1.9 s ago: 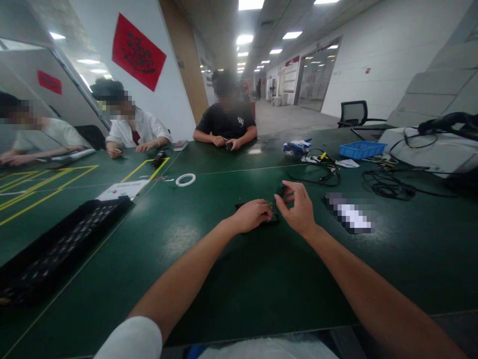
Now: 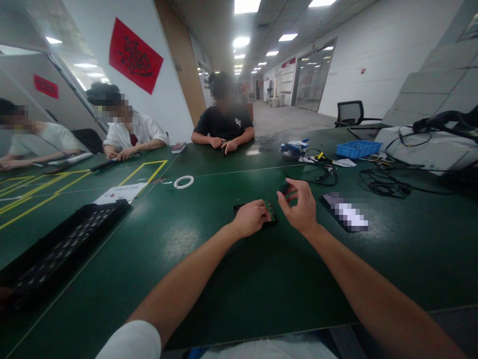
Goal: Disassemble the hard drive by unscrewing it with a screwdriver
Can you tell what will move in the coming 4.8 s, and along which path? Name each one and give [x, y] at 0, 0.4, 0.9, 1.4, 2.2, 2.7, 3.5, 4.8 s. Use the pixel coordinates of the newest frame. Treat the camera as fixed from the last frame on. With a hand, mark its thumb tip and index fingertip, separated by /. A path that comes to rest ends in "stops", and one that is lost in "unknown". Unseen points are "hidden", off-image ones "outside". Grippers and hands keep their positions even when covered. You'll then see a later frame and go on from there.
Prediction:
stubby green and black screwdriver: [284, 188] [284, 189] [283, 188] [287, 190] [287, 192] [285, 198] [281, 197] [275, 201]
left hand: [268, 218]/[268, 220] [269, 217]/[268, 219] [261, 206]/[262, 208] [264, 211]/[260, 200] [263, 211]/[257, 199] [260, 228]/[257, 205] [258, 228]/[257, 210] [259, 228]/[257, 209]
right hand: [282, 194]/[287, 180] [282, 193]/[287, 180] [282, 194]/[288, 180] [283, 194]/[284, 180] [282, 192]/[285, 180] [288, 187]/[284, 184] [288, 188]/[279, 190] [280, 192]/[271, 192]

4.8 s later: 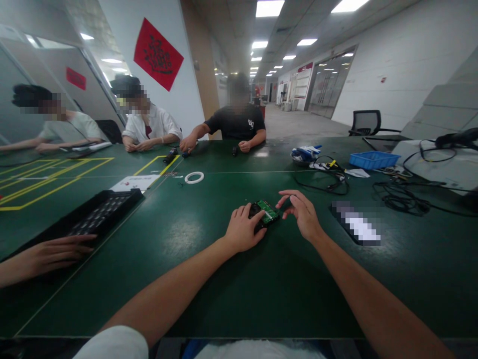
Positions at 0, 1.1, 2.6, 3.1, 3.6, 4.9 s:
right hand: [292, 196]/[282, 195] [293, 195]/[280, 196] [277, 195]/[280, 190] [278, 197]/[277, 190] stops

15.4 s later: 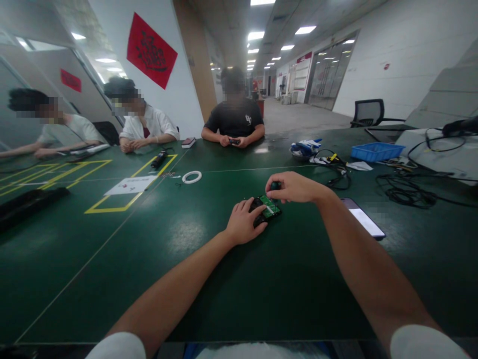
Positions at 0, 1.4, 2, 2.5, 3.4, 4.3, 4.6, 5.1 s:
stubby green and black screwdriver: [275, 187] [271, 196] stops
right hand: [269, 195]/[268, 192] [266, 186]/[263, 195] stops

